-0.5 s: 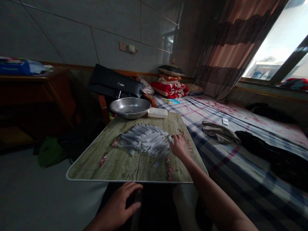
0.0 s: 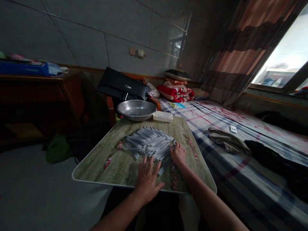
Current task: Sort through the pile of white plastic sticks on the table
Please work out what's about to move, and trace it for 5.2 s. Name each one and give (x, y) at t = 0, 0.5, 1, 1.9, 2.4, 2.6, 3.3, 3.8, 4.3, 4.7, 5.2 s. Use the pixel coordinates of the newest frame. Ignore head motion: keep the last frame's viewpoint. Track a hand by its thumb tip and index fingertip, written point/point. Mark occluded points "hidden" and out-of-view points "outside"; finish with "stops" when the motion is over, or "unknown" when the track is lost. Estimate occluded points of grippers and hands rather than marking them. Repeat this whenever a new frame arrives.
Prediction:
white plastic pen-like stick: hidden hidden (172, 143) (167, 138) (151, 143) (151, 143) (150, 143) hidden hidden hidden (148, 142)
left hand: (160, 183)/(160, 163) (161, 164)/(161, 153) (160, 165)/(162, 155) (160, 147)/(160, 143) (151, 135)/(154, 138) (152, 136)/(154, 140) (151, 136)/(152, 140) (152, 135)/(155, 140) (152, 135)/(153, 138) (152, 135)/(153, 139) (147, 133)/(148, 135)
right hand: (172, 147)/(176, 143) (170, 146)/(171, 141) (174, 148)/(176, 149) (170, 143)/(171, 143) (151, 140)/(152, 142) (150, 140)/(152, 143) (150, 140)/(153, 145) (151, 139)/(154, 145) (152, 139)/(152, 144) (151, 139)/(154, 145) (150, 141)/(150, 145)

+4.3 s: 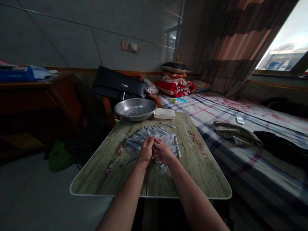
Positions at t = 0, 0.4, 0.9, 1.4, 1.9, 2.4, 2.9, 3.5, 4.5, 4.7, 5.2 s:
white plastic pen-like stick: hidden hidden (150, 145) (147, 153) (152, 148) (153, 144) stops
left hand: (154, 137)/(155, 140) (154, 137)/(155, 141) (147, 135)/(149, 137) (150, 146)/(152, 140) (148, 148)/(150, 142) (148, 142)/(149, 142) (147, 142)/(148, 142) (147, 141)/(149, 142) (145, 141)/(147, 143) stops
right hand: (154, 142)/(155, 146) (153, 142)/(157, 147) (153, 144)/(152, 149) (158, 139)/(156, 143) (159, 139)/(161, 145) (157, 143)/(159, 144) (156, 144)/(158, 144) (158, 140)/(157, 146) (156, 142)/(157, 147) (157, 141)/(156, 147) (156, 149)/(158, 144)

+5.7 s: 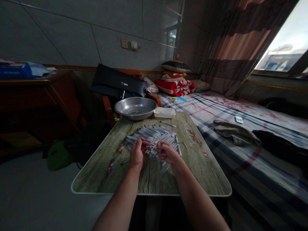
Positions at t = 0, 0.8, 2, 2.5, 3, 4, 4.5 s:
white plastic pen-like stick: (150, 145) (142, 145) (158, 151) (157, 148) (157, 147) hidden hidden
left hand: (141, 138)/(144, 141) (140, 140)/(140, 138) (157, 143)/(159, 142) (159, 144)/(159, 142) (158, 144)/(159, 141) (129, 99)/(133, 100) (133, 108)/(133, 108)
right hand: (158, 147)/(160, 147) (164, 143)/(162, 140) (166, 139)/(169, 137) (161, 141)/(156, 135) (163, 141)/(158, 134) (166, 138)/(167, 132) (166, 138)/(167, 131)

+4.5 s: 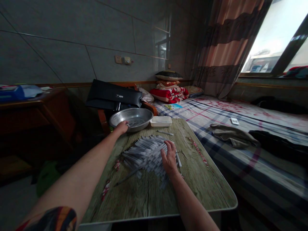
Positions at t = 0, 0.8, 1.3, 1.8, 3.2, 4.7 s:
round metal bowl: (131, 119) (127, 124) stops
left hand: (128, 121)/(128, 121) (129, 136)/(128, 136) (134, 160)/(134, 161) (133, 174)/(136, 173) (149, 151)/(154, 155) (150, 150)/(154, 155)
right hand: (163, 150)/(164, 142) (163, 149)/(165, 142) (164, 148)/(165, 143) (162, 151)/(163, 144) (154, 158)/(150, 154) (152, 158)/(149, 162)

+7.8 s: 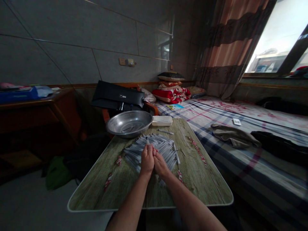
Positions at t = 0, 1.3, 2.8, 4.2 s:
white plastic pen-like stick: hidden hidden (144, 171) (146, 157)
left hand: (151, 143)/(153, 151) (151, 145)/(153, 152) (149, 164)/(155, 163) (141, 156)/(142, 155)
right hand: (151, 154)/(147, 156) (151, 154)/(146, 153) (157, 157)/(161, 165) (153, 154)/(156, 163)

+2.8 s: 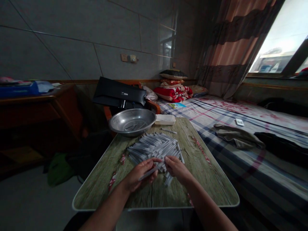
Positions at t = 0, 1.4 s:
white plastic pen-like stick: (150, 171) (151, 157)
left hand: (155, 164)/(161, 163) (147, 155)/(147, 155)
right hand: (164, 157)/(167, 165) (158, 154)/(161, 163)

